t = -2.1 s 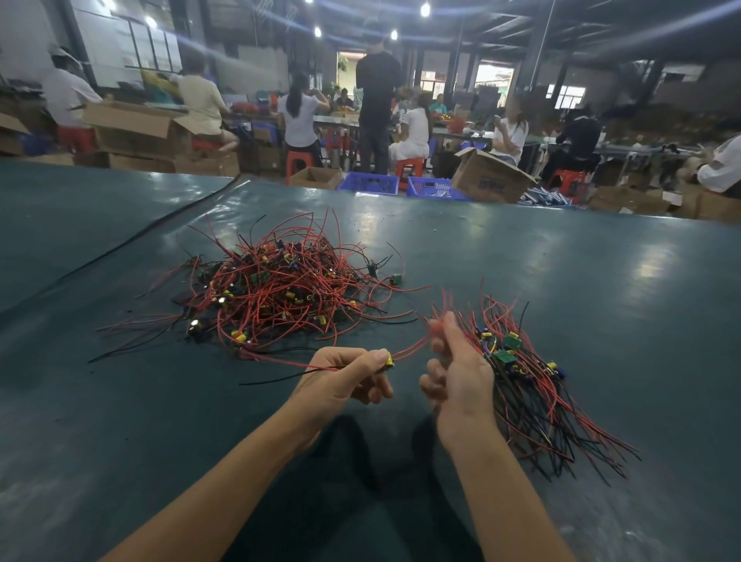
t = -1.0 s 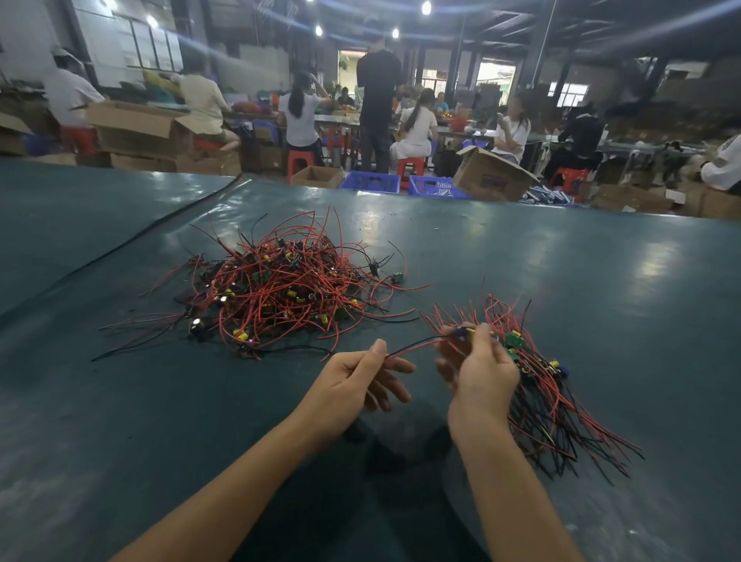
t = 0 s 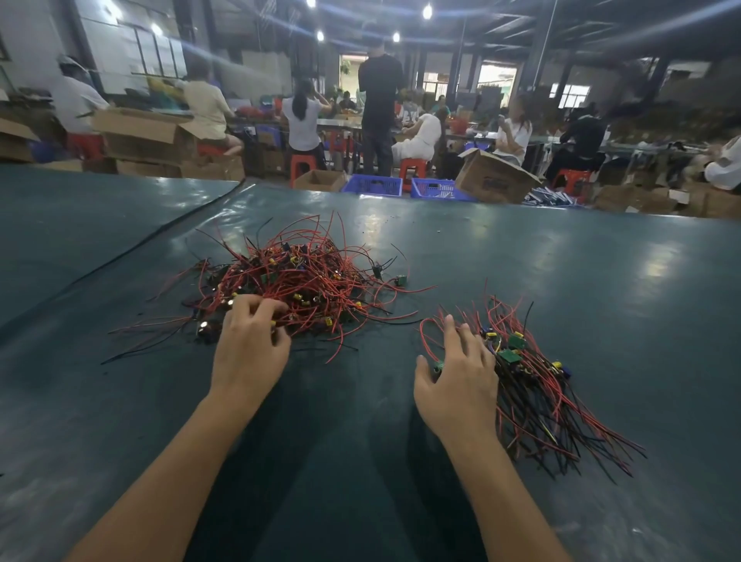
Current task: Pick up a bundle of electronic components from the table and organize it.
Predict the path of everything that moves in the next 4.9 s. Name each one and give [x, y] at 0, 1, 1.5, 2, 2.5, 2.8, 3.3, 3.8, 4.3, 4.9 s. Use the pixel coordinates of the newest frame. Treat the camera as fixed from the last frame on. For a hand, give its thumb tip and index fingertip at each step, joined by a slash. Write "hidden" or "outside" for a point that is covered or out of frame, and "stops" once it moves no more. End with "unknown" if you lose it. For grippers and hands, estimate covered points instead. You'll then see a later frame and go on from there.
small circuit board with red and black wires: [440, 369] [462, 364] stops
small circuit board with red and black wires: hidden [276, 341] [317, 344] [364, 352] [386, 333] [376, 339] [374, 348] [368, 346] [377, 356] [346, 331]
left hand: [276, 332]/[280, 311] [280, 347]/[285, 328] [330, 342]/[335, 322] [363, 338]/[366, 328] [371, 336]/[366, 352] [370, 323]/[388, 332] [382, 330]/[394, 355] [390, 335]/[390, 370] [387, 351]/[377, 385] [351, 319]/[339, 355]
right hand: [421, 352]/[452, 310] [405, 362]/[422, 341] [396, 362]/[412, 338] [358, 362]/[357, 337] [388, 340]/[387, 333] [379, 341]/[373, 337] [373, 344]/[366, 341] [379, 338]/[364, 352] [392, 345]/[375, 353] [439, 322]/[428, 327]

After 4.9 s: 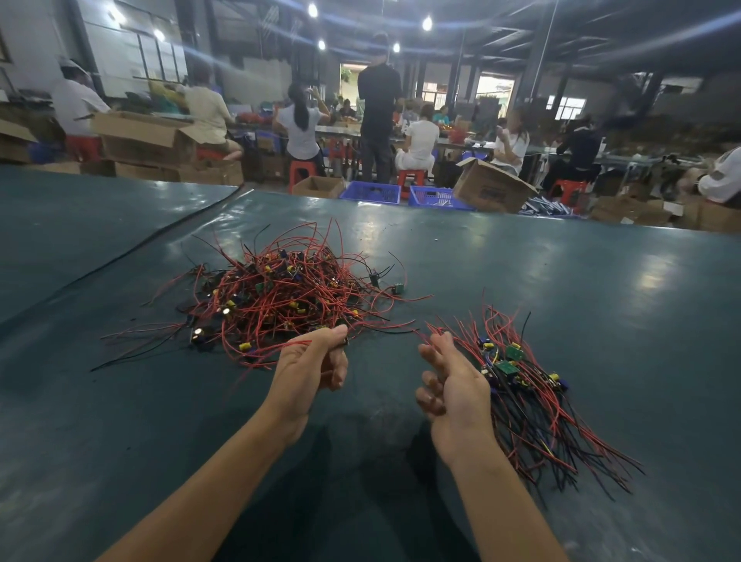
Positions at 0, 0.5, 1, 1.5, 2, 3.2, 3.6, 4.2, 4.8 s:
small circuit board with red and black wires: [342, 342] [370, 365] [359, 357] [331, 327] [385, 357] [372, 368] [372, 358] [376, 361] [435, 361]
left hand: [347, 329]/[334, 366] [389, 363]/[379, 397] [366, 349]/[349, 383] [327, 315]/[349, 342] [381, 347]/[384, 381] [383, 353]/[366, 405] [373, 340]/[377, 393] [386, 345]/[384, 402] [392, 382]/[388, 383]
right hand: [435, 333]/[425, 338] [378, 344]/[359, 358] [460, 331]/[442, 334] [504, 319]/[429, 317] [386, 338]/[375, 356] [452, 327]/[447, 332] [379, 336]/[368, 375] [458, 320]/[438, 333] [440, 330]/[427, 344]

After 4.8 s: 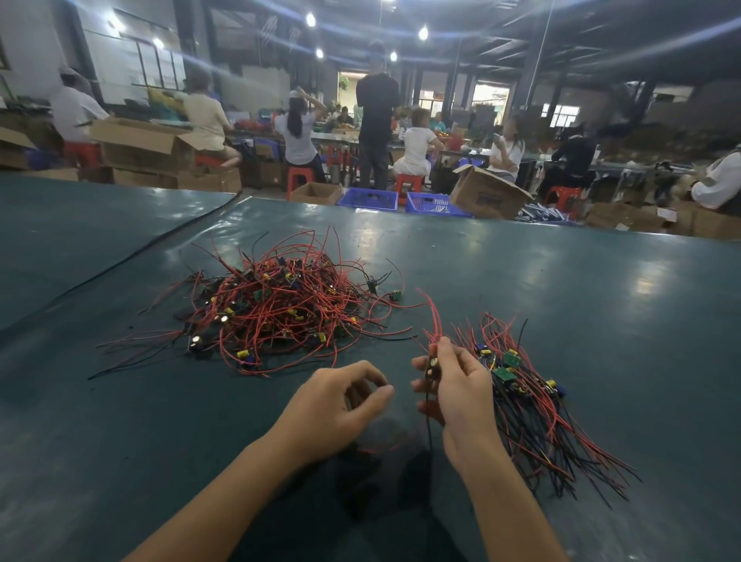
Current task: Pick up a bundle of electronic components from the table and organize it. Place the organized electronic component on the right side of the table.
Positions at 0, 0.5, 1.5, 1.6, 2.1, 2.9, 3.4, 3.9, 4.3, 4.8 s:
small circuit board with red and black wires: [433, 369] [467, 385] hidden hidden [458, 387] stops
small circuit board with red and black wires: hidden hidden [334, 348] [337, 346] [374, 386] [369, 368] [369, 357] [367, 354] [347, 341] [371, 376]
left hand: [390, 389]/[386, 391] [282, 352]/[267, 329] [332, 326]/[328, 319] [325, 328]/[325, 327] [374, 354]/[374, 350] [388, 368]/[383, 388] [382, 358]/[380, 377] [378, 353]/[380, 372] [341, 327]/[357, 346] [378, 338]/[406, 380]
right hand: [438, 337]/[424, 351] [448, 362]/[485, 332] [402, 346]/[401, 338] [390, 350]/[383, 357] [387, 351]/[369, 373] [389, 356]/[368, 374] [470, 338]/[450, 341] [435, 342]/[419, 347] [457, 326]/[413, 345] [380, 352]/[361, 366]

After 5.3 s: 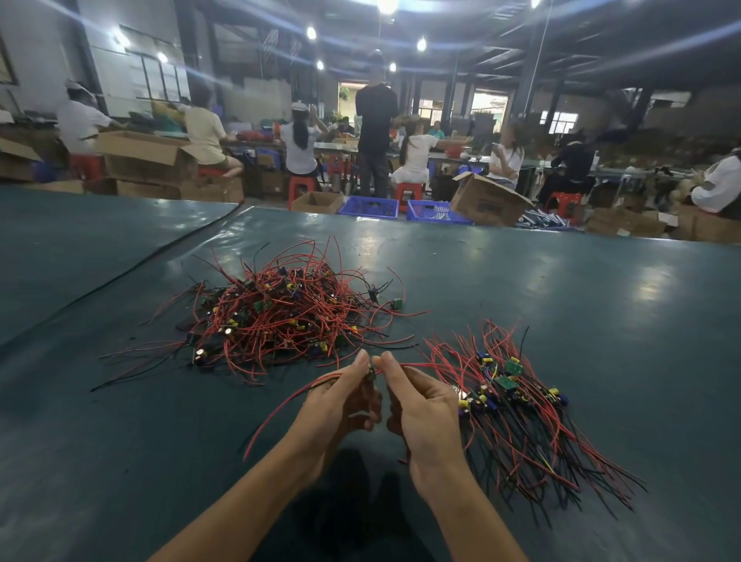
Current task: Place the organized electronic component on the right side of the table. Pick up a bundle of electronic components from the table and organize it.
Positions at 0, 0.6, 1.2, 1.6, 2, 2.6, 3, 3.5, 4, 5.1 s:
small circuit board with red and black wires: [372, 372] [364, 372] [363, 367] [350, 353] [432, 353] [447, 385] [449, 384] [452, 382] stops
small circuit board with red and black wires: hidden hidden hidden hidden hidden [239, 326] [246, 358] [310, 342] [370, 372] [348, 373]
left hand: [376, 354]/[387, 384] [385, 362]/[378, 399] [377, 365]/[374, 396] [368, 352]/[367, 376] [369, 393]/[378, 354] [260, 363]/[249, 341] [254, 366]/[245, 347] [320, 347]/[318, 330] [365, 372]/[374, 356] [370, 366]/[381, 351]
right hand: [381, 356]/[365, 362] [445, 347]/[425, 361] [455, 348]/[437, 353] [434, 341]/[406, 358] [442, 344]/[425, 350] [441, 379]/[467, 341] [397, 375]/[408, 347] [408, 381]/[420, 361] [375, 368]/[365, 370] [370, 367]/[358, 390]

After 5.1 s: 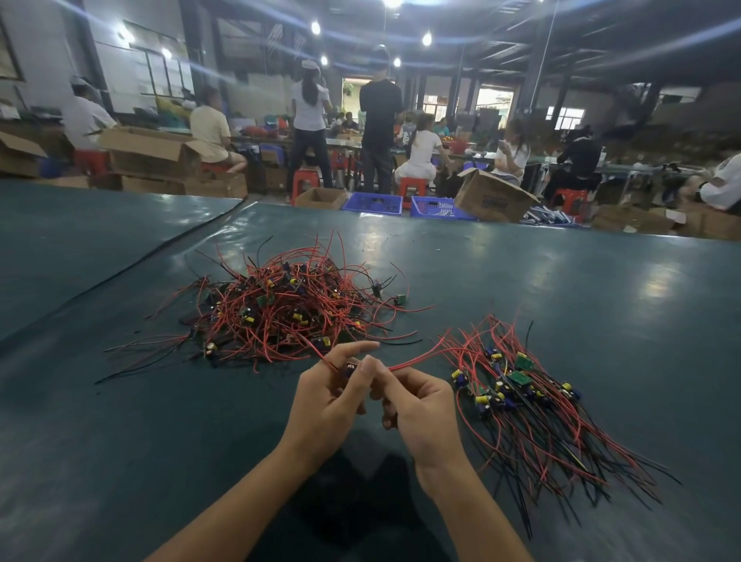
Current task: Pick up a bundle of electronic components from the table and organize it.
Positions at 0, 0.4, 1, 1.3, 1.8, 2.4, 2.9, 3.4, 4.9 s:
small circuit board with red and black wires: [351, 367] [355, 359] [359, 375] [346, 361] [343, 344] [379, 363] [365, 370] [354, 357] hidden
left hand: [373, 360]/[384, 345] [374, 355]/[377, 373] [385, 363]/[385, 385] [368, 352]/[373, 375] [342, 320]/[358, 366] [398, 379]/[398, 376] [389, 367]/[391, 386] [374, 353]/[379, 374] [295, 350]/[283, 315]
right hand: [373, 361]/[361, 385] [437, 341]/[430, 350] [396, 354]/[382, 362] [460, 340]/[447, 344] [449, 334]/[394, 356] [398, 348]/[376, 351] [399, 349]/[385, 357] [409, 342]/[395, 372] [451, 364]/[446, 359]

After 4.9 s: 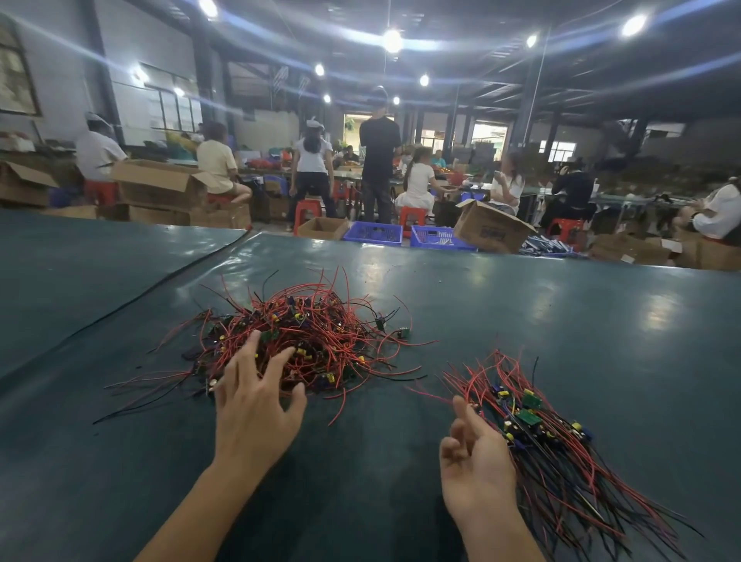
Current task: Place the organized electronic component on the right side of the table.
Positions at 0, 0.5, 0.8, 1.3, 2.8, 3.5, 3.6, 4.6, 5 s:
small circuit board with red and black wires: hidden hidden hidden [254, 389] [394, 408] [367, 406] [368, 411] [369, 429] [380, 426]
left hand: [299, 388]/[288, 352] [279, 381]/[272, 382] [277, 367]/[244, 346] [272, 374]/[269, 382] [388, 404]/[392, 419] [358, 411]/[370, 399] [365, 402]/[375, 401] [368, 402]/[397, 423] [374, 403]/[384, 448]
right hand: [458, 404]/[452, 398] [473, 393]/[478, 394] [468, 395]/[476, 396] [467, 393]/[475, 396] [311, 476]/[349, 504] [373, 405]/[359, 411] [376, 408]/[363, 406] [367, 428]/[372, 433] [400, 403]/[389, 420]

